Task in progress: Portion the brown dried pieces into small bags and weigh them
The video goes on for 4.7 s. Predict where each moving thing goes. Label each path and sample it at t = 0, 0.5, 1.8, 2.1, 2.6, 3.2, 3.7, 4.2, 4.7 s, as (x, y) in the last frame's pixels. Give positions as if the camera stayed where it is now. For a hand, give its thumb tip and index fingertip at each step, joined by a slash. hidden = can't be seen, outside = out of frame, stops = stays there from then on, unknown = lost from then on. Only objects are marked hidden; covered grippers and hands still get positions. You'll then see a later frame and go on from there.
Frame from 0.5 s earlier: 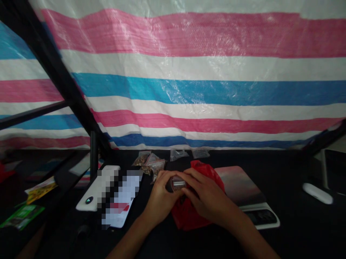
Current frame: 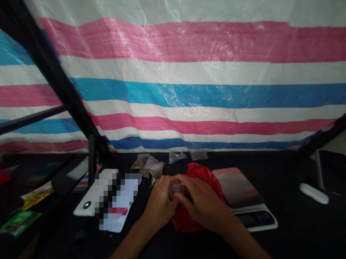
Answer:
red plastic bag of brown dried pieces: (197, 197) (197, 197) (194, 200) (196, 202) (194, 197) (191, 196) (186, 195) (186, 195) (188, 199)
small clear zip bag: (173, 189) (168, 186) (166, 187) (167, 188) (171, 191) (166, 184) (170, 187) (169, 188) (172, 192)
small clear scoop cup: (177, 187) (190, 182) (202, 184) (199, 185) (193, 186) (188, 187) (185, 180) (172, 186) (193, 182)
left hand: (180, 191)/(181, 187) (177, 182)/(172, 183) (179, 196)/(174, 185) (179, 195)/(174, 186) (178, 194)/(177, 187) (180, 189)/(174, 182) (178, 186)/(176, 183) (177, 188)/(177, 183) (176, 195)/(176, 189)
right hand: (178, 193)/(173, 181) (194, 183)/(186, 175) (213, 185)/(196, 183) (214, 191)/(200, 185) (210, 189)/(200, 184) (194, 190)/(187, 184) (189, 185)/(182, 175) (186, 190)/(169, 180) (199, 183)/(189, 178)

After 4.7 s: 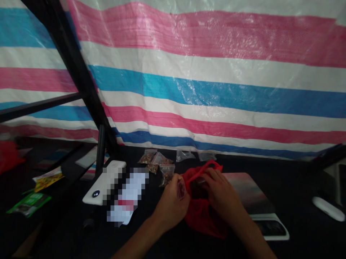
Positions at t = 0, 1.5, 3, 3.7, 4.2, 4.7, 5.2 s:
red plastic bag of brown dried pieces: (203, 200) (203, 199) (201, 185) (199, 187) (199, 189) (205, 188) (205, 188)
small clear zip bag: (181, 190) (178, 188) (177, 187) (171, 186) (172, 190) (180, 186) (179, 188)
small clear scoop cup: (202, 182) (197, 179) (198, 182) (198, 189) (196, 190) (192, 181) (187, 185)
left hand: (185, 194)/(186, 188) (188, 188)/(184, 184) (189, 195)/(183, 177) (184, 180)/(176, 172) (186, 181)/(181, 176) (185, 189)/(186, 181) (185, 190)/(186, 180)
right hand: (208, 184)/(197, 177) (204, 183)/(192, 175) (206, 188)/(194, 176) (202, 195)/(193, 183) (199, 193)/(192, 183) (197, 190)/(190, 179) (196, 189)/(186, 180)

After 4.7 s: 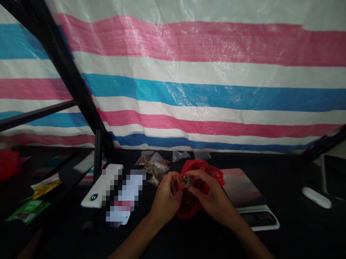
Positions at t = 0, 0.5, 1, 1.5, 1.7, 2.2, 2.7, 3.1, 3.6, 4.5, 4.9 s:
small clear zip bag: (175, 186) (175, 188) (168, 184) (170, 183) (170, 181) (176, 188) (172, 184) (167, 183) (176, 185) (180, 187) (175, 183)
small clear scoop cup: (186, 181) (181, 184) (194, 190) (190, 189) (190, 185) (180, 186) (193, 176) hidden hidden hidden hidden
left hand: (180, 189)/(181, 180) (181, 189)/(181, 180) (176, 178)/(173, 176) (180, 180)/(174, 171) (179, 179)/(171, 168) (182, 191)/(179, 173) (180, 182)/(175, 171) (175, 179)/(169, 172) (180, 185)/(174, 171) (177, 189)/(185, 175) (174, 185)/(179, 172)
right hand: (191, 189)/(184, 178) (190, 188)/(180, 179) (204, 197)/(191, 192) (195, 195)/(184, 186) (194, 190)/(186, 183) (189, 191)/(175, 181) (195, 182)/(191, 173) (186, 196)/(180, 186) (190, 186)/(185, 188) (196, 184)/(187, 180) (195, 189)/(190, 192)

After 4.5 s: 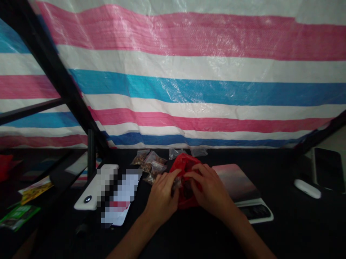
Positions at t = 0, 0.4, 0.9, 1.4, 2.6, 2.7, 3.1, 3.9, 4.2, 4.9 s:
small clear zip bag: (176, 184) (172, 180) (175, 186) (172, 181) (169, 180) (172, 184) (173, 183) (169, 186) (172, 180) (178, 195)
left hand: (173, 186)/(181, 171) (171, 182)/(175, 169) (174, 185)/(179, 172) (172, 181)/(178, 170) (173, 178)/(173, 168) (174, 181)/(176, 171) (174, 182)/(180, 174) (172, 186)/(171, 169) (176, 180)/(174, 175) (176, 200)/(182, 188)
right hand: (192, 180)/(183, 177) (192, 186)/(187, 189) (189, 184)/(179, 177) (192, 179)/(184, 177) (190, 184)/(180, 175) (186, 184)/(180, 179) (187, 183)/(181, 177) (177, 189)/(176, 187) (183, 182)/(182, 180) (210, 164)/(201, 162)

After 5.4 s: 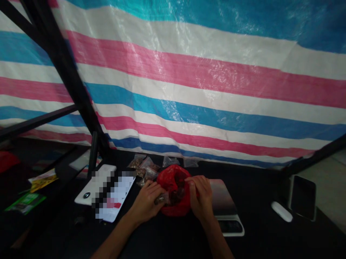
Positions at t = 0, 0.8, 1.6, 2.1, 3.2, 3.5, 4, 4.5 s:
small clear zip bag: (162, 199) (164, 198) (161, 189) (164, 196) (162, 193) (162, 195) (165, 196) (215, 200)
left hand: (164, 198)/(166, 197) (168, 204)/(167, 195) (164, 194)/(163, 181) (161, 200)/(166, 193) (166, 196)/(167, 183) (169, 200)/(167, 189) (169, 201)/(167, 186) (160, 189)/(166, 182)
right hand: (192, 182)/(184, 183) (188, 182)/(181, 185) (176, 190)/(174, 188) (183, 187)/(179, 190) (175, 191)/(174, 189) (171, 193)/(169, 197) (171, 190)/(169, 192) (223, 198)/(223, 194)

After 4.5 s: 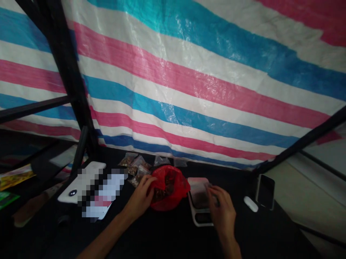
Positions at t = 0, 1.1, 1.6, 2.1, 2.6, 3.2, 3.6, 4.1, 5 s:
red plastic bag of brown dried pieces: (169, 188) (170, 201) (170, 201) (170, 201) (174, 201) (166, 202) (169, 202) stops
small clear zip bag: (201, 196) (203, 192) (203, 192) (204, 195) (204, 192) (175, 195) (195, 193) (204, 192) (204, 192)
left hand: (152, 186)/(158, 180) (150, 222)/(166, 215) unknown
right hand: (209, 193)/(208, 190) (200, 236)/(189, 226) unknown

